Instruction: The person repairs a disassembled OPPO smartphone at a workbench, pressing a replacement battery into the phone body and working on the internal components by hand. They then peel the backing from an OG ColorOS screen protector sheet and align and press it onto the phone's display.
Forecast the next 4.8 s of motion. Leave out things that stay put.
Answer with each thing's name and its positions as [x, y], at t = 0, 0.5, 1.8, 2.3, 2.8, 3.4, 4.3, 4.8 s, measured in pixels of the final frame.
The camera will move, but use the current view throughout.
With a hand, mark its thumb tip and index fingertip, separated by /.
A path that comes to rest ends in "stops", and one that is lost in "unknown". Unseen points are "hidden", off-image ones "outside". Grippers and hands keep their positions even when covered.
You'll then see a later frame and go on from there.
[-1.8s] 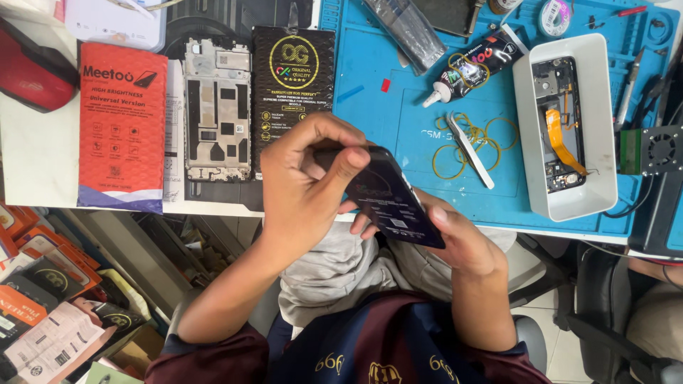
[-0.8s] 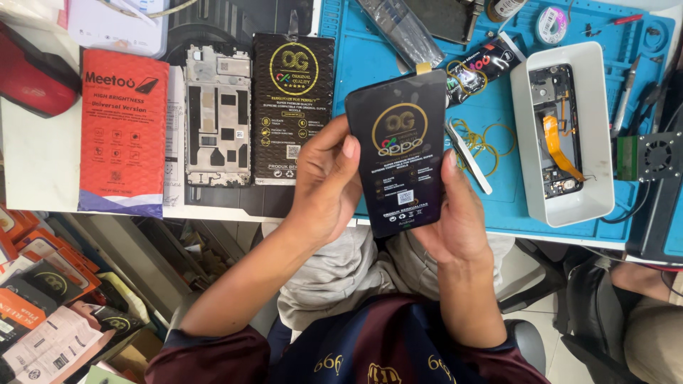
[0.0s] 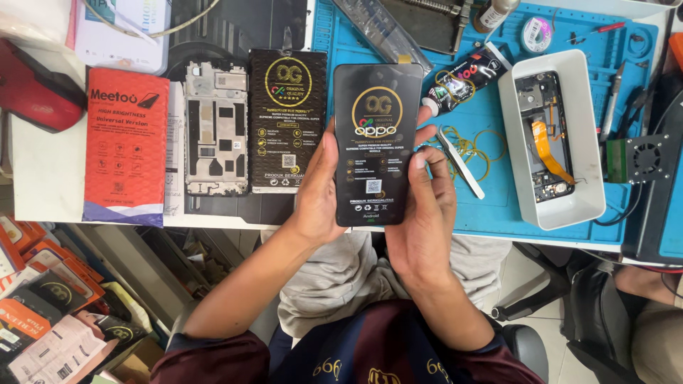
black OPPO smartphone: [375, 144] [378, 140] [425, 179] [418, 165] [412, 162] [605, 58] [508, 59] [524, 67]
silver tweezers: [460, 163] [466, 157] hidden [614, 86] stops
OG printed screen protective film: [375, 144] [378, 140] [425, 179] [418, 165] [412, 162] [605, 58] [508, 59] [524, 67]
left hand: [322, 130]/[389, 92] [332, 118]/[392, 85] [390, 160]/[431, 123] [379, 147]/[426, 116] [369, 138]/[423, 111] outside [441, 30]/outside [454, 39]/[557, 3]
right hand: [422, 162]/[413, 160] [490, 159]/[501, 148] [636, 99]/[669, 79] outside outside [562, 238]/[648, 220] [485, 202]/[531, 213] [475, 215]/[504, 221]

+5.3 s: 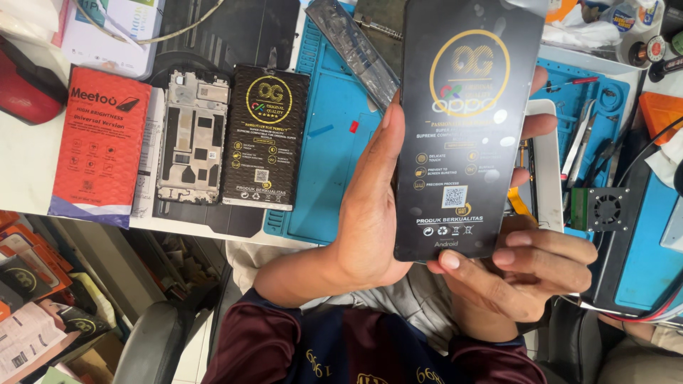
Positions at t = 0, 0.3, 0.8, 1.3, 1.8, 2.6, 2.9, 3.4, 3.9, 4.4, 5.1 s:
black OPPO smartphone: [462, 126] [461, 125] [499, 144] [541, 274] [539, 312] [539, 341] [539, 333] [529, 305] [521, 294] [456, 285] [447, 260]
OG printed screen protective film: [462, 126] [461, 125] [499, 144] [524, 280] hidden hidden hidden hidden hidden [456, 287] [447, 260]
left hand: [387, 100]/[488, 77] [387, 97]/[495, 74] [427, 129]/[536, 101] [445, 274]/[502, 230] [441, 302]/[507, 280] [443, 320]/[514, 306] [445, 314]/[516, 299] [468, 317]/[519, 280] [464, 318]/[512, 271] [383, 265]/[489, 239] [407, 216]/[472, 213]
right hand: [417, 260]/[440, 268] [414, 253]/[436, 274] [417, 276]/[450, 293] [603, 321]/[622, 251] [559, 348]/[560, 308] [539, 365]/[564, 342] [535, 359]/[570, 336] [563, 326]/[571, 286] [552, 292]/[553, 263] [486, 235]/[502, 207] [448, 212]/[473, 165]

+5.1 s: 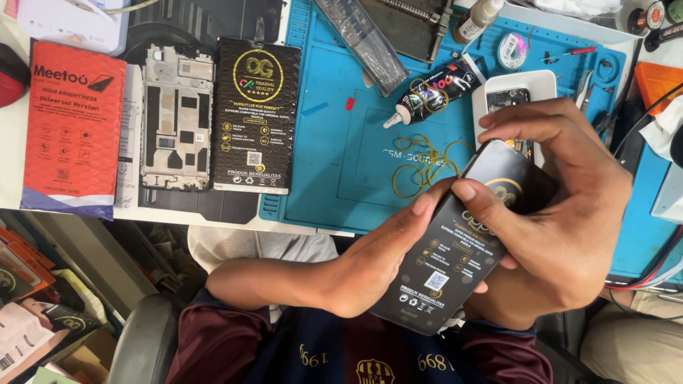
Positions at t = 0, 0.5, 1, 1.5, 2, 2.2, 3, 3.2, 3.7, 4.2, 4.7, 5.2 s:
black OPPO smartphone: [461, 237] [491, 235] [495, 228] [487, 220] [481, 218] [481, 220] [489, 221] [489, 220] [487, 216] [486, 218] [487, 225] [489, 226]
OG printed screen protective film: [461, 237] [491, 235] [495, 228] [487, 220] [481, 218] [481, 220] [489, 221] [489, 220] [487, 216] [486, 218] [487, 225] [489, 226]
left hand: [420, 192]/[482, 188] [447, 179]/[500, 227] [451, 180]/[494, 200] [446, 171]/[490, 190] [443, 170]/[484, 187] [443, 174]/[485, 187] [440, 184]/[486, 174] [432, 183]/[484, 168] [414, 185]/[449, 160] [410, 184]/[447, 162] [411, 192]/[446, 173] [415, 193]/[450, 178]
right hand: [462, 187]/[490, 136] [647, 242]/[623, 173] [510, 268]/[550, 240] [511, 264]/[532, 235] [506, 259]/[525, 234] [505, 258]/[522, 244] [495, 264]/[524, 248] [531, 250]/[646, 177] [506, 275]/[649, 171] [515, 266]/[641, 187] [553, 261]/[637, 216] [582, 251]/[632, 220]

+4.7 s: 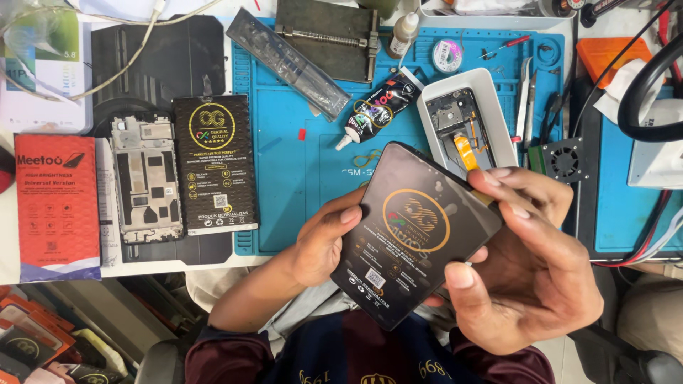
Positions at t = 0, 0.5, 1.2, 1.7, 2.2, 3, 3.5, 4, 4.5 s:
black OPPO smartphone: [414, 233] [416, 233] [404, 222] [407, 224] [410, 225] [345, 198] [350, 198] [356, 208] [364, 164]
OG printed screen protective film: [414, 233] [416, 233] [404, 222] [407, 224] [410, 225] [345, 198] [350, 198] [356, 208] [364, 164]
left hand: [352, 211]/[390, 185] [356, 211]/[396, 189] [343, 201]/[382, 176] [346, 204]/[386, 184] [350, 206]/[386, 180] [286, 187]/[380, 157] [294, 184]/[380, 155] [302, 211]/[338, 169] [315, 169]/[344, 124]
right hand: [452, 262]/[513, 208] [475, 248]/[510, 212] [439, 250]/[466, 228] [441, 243]/[467, 228] [447, 242]/[465, 235] [389, 258]/[410, 239] [392, 252]/[413, 246] [403, 237]/[416, 236] [399, 190]/[406, 189]

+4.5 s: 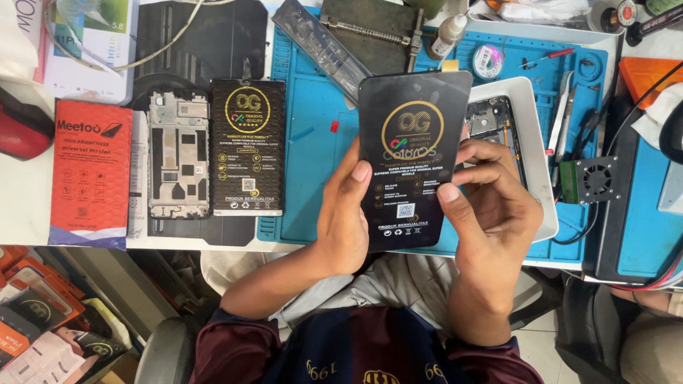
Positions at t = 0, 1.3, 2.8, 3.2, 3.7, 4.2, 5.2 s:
black OPPO smartphone: [409, 160] [424, 160] [495, 278] [495, 279] [495, 271] [478, 230] [518, 257]
OG printed screen protective film: [409, 160] [424, 160] [491, 285] [489, 286] [489, 278] [477, 233] hidden
left hand: [363, 159]/[391, 118] [370, 137]/[444, 136] [406, 261]/[495, 264] [409, 262]/[498, 266] [419, 257]/[504, 252] [418, 207]/[498, 219] [431, 267]/[513, 243]
right hand: [440, 189]/[447, 189] [452, 190]/[465, 178] [583, 298]/[593, 265] [587, 301]/[591, 268] [589, 283]/[594, 255] [583, 217]/[578, 197] [600, 244]/[586, 216]

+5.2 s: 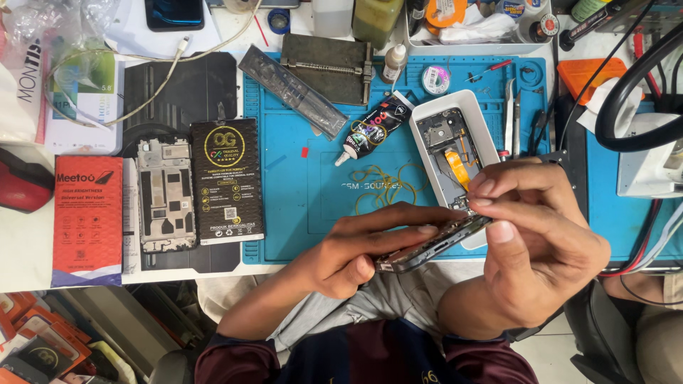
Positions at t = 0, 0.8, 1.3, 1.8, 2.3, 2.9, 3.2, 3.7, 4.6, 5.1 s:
black OPPO smartphone: [432, 244] [430, 263] [436, 283] [430, 277] [416, 266] [417, 263] [417, 262] [405, 248] [392, 221] [388, 216]
OG printed screen protective film: hidden hidden hidden hidden [415, 282] [415, 282] [417, 278] [411, 247] [395, 221] [394, 226]
left hand: [361, 261]/[427, 233] [355, 258]/[430, 250] [359, 262]/[438, 269] [361, 262]/[438, 265] [345, 256]/[419, 260] [350, 255]/[423, 259] [352, 255]/[430, 248] [345, 236]/[393, 233] [334, 219]/[394, 201] [335, 234]/[384, 212]
right hand: [493, 224]/[485, 203] [496, 264]/[494, 243] [498, 289]/[510, 267] [456, 290]/[498, 269] [423, 296]/[442, 308] [422, 289]/[448, 304] [427, 287]/[452, 299] [428, 250]/[447, 258] [417, 230]/[442, 222] [418, 221]/[439, 216]

